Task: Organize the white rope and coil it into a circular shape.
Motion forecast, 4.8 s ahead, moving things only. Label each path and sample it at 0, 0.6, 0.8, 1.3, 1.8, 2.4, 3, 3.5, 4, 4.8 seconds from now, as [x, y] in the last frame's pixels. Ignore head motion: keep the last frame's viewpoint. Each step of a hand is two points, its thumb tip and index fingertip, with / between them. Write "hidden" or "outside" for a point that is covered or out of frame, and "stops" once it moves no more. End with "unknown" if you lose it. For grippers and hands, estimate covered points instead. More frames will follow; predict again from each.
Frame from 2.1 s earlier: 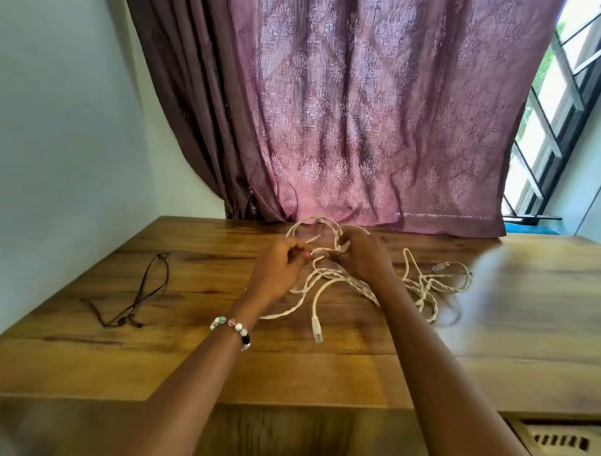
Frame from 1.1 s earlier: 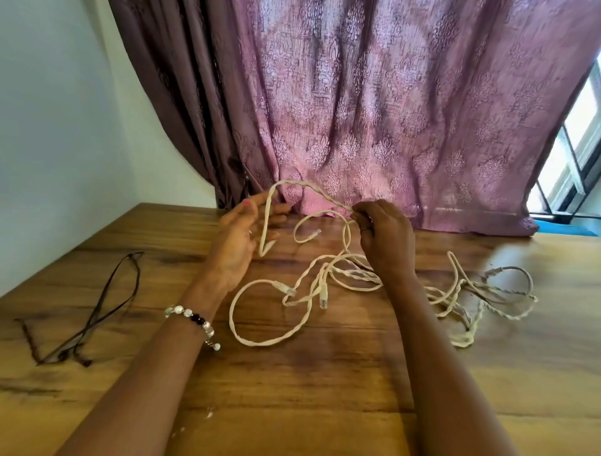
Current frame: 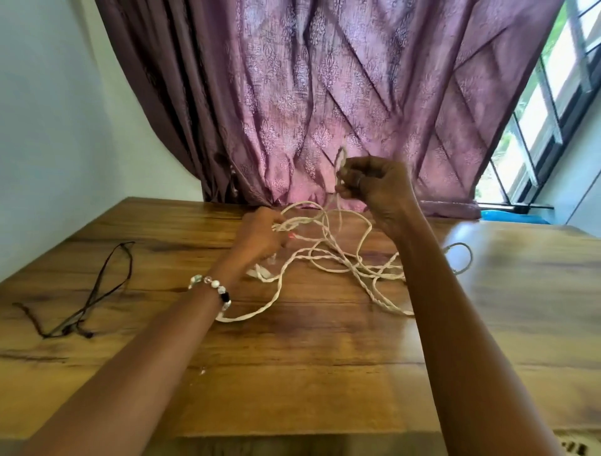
white twisted cable: [315, 235] [310, 242] [312, 233] [327, 217] [330, 229] [294, 225] [276, 170] [268, 191] [331, 197] [289, 190]
tangled white cables: [385, 271] [396, 272] [391, 260] [400, 256] [401, 264] [412, 271] [430, 272] [430, 273] [405, 256] [451, 269]
left hand: [292, 236]/[289, 225] [253, 176]/[264, 188] [270, 212]/[258, 206] [366, 184]/[347, 203] [345, 180]/[342, 188] [297, 129]/[308, 167] [199, 69]/[206, 107] [203, 102]/[207, 127] [327, 191]/[314, 159] [222, 138]/[241, 142]
right hand: [344, 179]/[344, 173] [367, 236]/[364, 232] [379, 216]/[382, 200] [358, 176]/[363, 167] [361, 196]/[372, 186] [431, 210]/[430, 194] [330, 228]/[331, 235] [337, 253]/[335, 250] [345, 161]/[350, 152] [355, 276]/[352, 277]

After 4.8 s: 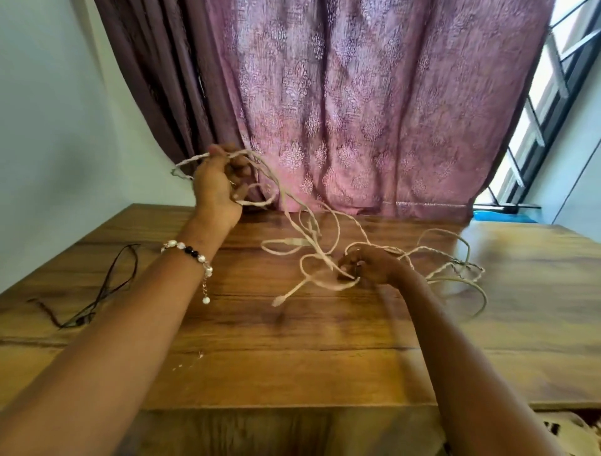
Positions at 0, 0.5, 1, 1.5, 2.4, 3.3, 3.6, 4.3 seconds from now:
white twisted cable: [280, 193] [260, 169] [278, 162] [279, 193] [285, 244] [286, 237] [285, 230] [273, 232]
left hand: [218, 147]/[234, 150] [164, 139]/[170, 136] [198, 143]/[208, 142] [195, 150]/[210, 160] [244, 213]/[245, 232] [284, 226]/[283, 229] [288, 227]/[284, 221] [248, 213]/[254, 208]
right hand: [344, 272]/[342, 273] [368, 264]/[365, 261] [329, 231]/[325, 213] [354, 215]/[346, 211] [329, 253]/[327, 247] [322, 239]/[320, 205] [323, 238]/[324, 216] [282, 227]/[278, 219]

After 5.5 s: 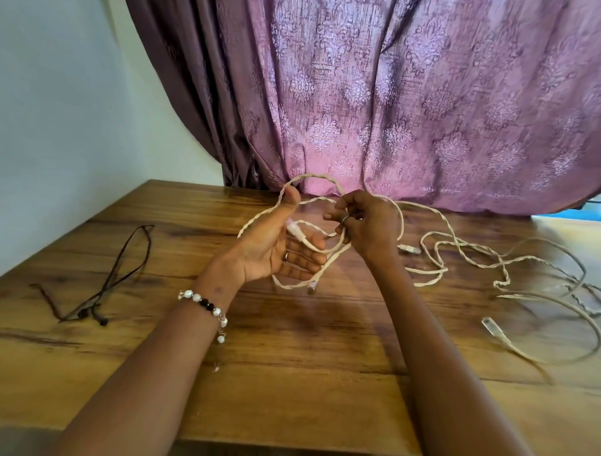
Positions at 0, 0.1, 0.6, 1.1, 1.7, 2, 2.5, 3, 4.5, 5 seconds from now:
white twisted cable: [310, 230] [309, 229] [316, 220] [305, 234] [290, 249] [289, 267] [327, 280] [310, 266] [307, 259] [288, 237]
left hand: [297, 190]/[324, 252] [309, 203]/[315, 253] [323, 223]/[312, 210] [279, 178]/[286, 189] [222, 165]/[230, 170] [243, 173]/[247, 176] [295, 203]/[315, 227] [242, 180]/[249, 192] [282, 194]/[283, 217] [254, 186]/[253, 197]
right hand: [326, 213]/[334, 208] [331, 206]/[327, 201] [360, 189]/[352, 171] [312, 204]/[317, 188] [308, 223]/[298, 192] [286, 243]/[273, 238] [312, 215]/[314, 196] [312, 250]/[303, 219] [302, 213]/[294, 207] [298, 251]/[293, 230]

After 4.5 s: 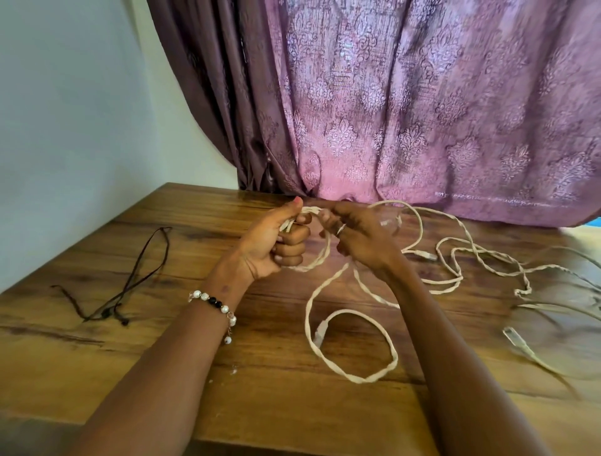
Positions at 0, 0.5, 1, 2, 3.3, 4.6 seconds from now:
white twisted cable: [324, 263] [304, 241] [285, 249] [301, 234] [282, 209] [316, 247]
left hand: [299, 198]/[300, 221] [271, 190]/[271, 201] [240, 180]/[251, 195] [274, 192]/[278, 207] [233, 169]/[241, 192] [315, 215]/[313, 242]
right hand: [319, 217]/[311, 211] [313, 255]/[308, 234] [309, 248]/[295, 241] [372, 241]/[343, 223] [318, 220]/[321, 199] [340, 230]/[343, 215]

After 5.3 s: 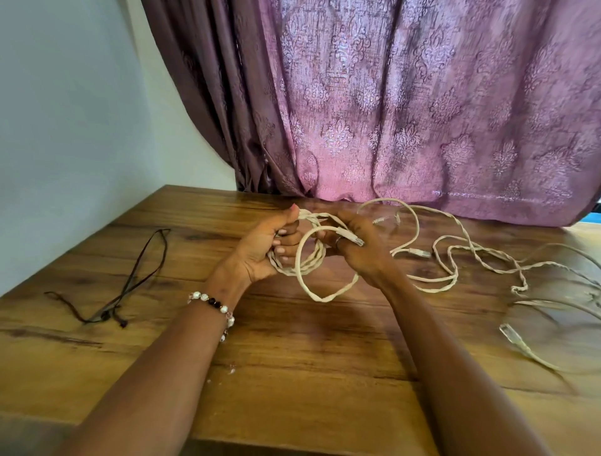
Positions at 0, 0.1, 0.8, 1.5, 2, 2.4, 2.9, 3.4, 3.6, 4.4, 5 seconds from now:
white twisted cable: [305, 249] [303, 243] [271, 225] [304, 245] [317, 253] [303, 233] [303, 229] [309, 233] [309, 238] [312, 237] [310, 245]
left hand: [302, 207]/[281, 234] [288, 202]/[273, 227] [227, 177]/[247, 198] [304, 207]/[306, 232] [320, 210]/[313, 240] [294, 194]/[286, 219] [286, 196]/[287, 221] [294, 201]/[308, 217] [296, 212]/[306, 219] [293, 199]/[305, 222] [298, 203]/[295, 229]
right hand: [319, 234]/[312, 220] [335, 235]/[329, 224] [325, 265]/[317, 261] [330, 260]/[322, 242] [355, 196]/[354, 197] [348, 211]/[343, 204] [313, 222]/[310, 217] [326, 229]/[315, 221] [329, 229]/[316, 221] [325, 225]/[321, 228] [322, 213]/[313, 226]

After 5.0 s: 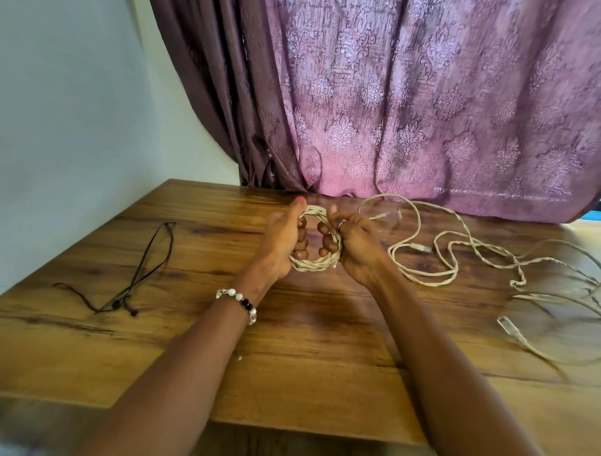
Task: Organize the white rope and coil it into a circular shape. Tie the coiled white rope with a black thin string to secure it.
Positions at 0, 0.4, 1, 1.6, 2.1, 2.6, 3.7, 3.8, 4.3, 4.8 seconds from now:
white twisted cable: [315, 239] [302, 243] [240, 255] [250, 264] [253, 264] [258, 260] [305, 243] [307, 242] [308, 249] [305, 250]
thin black string: [105, 305] [105, 305] [105, 305] [128, 286] [125, 265] [173, 216] [323, 215] [322, 214] [337, 217] [317, 216]
left hand: [303, 198]/[301, 223] [277, 200]/[288, 230] [137, 258]/[139, 251] [121, 314]/[126, 295] [110, 261]/[117, 253] [129, 196]/[139, 201] [302, 214]/[308, 209] [301, 214]/[307, 212] [308, 214]/[309, 211] [304, 209]/[304, 213]
right hand: [326, 207]/[318, 220] [308, 205]/[309, 219] [249, 219]/[248, 231] [258, 227]/[258, 240] [263, 229]/[262, 240] [267, 226]/[265, 236] [325, 218]/[316, 214] [329, 216]/[317, 219] [329, 220]/[321, 219] [328, 198]/[330, 198]

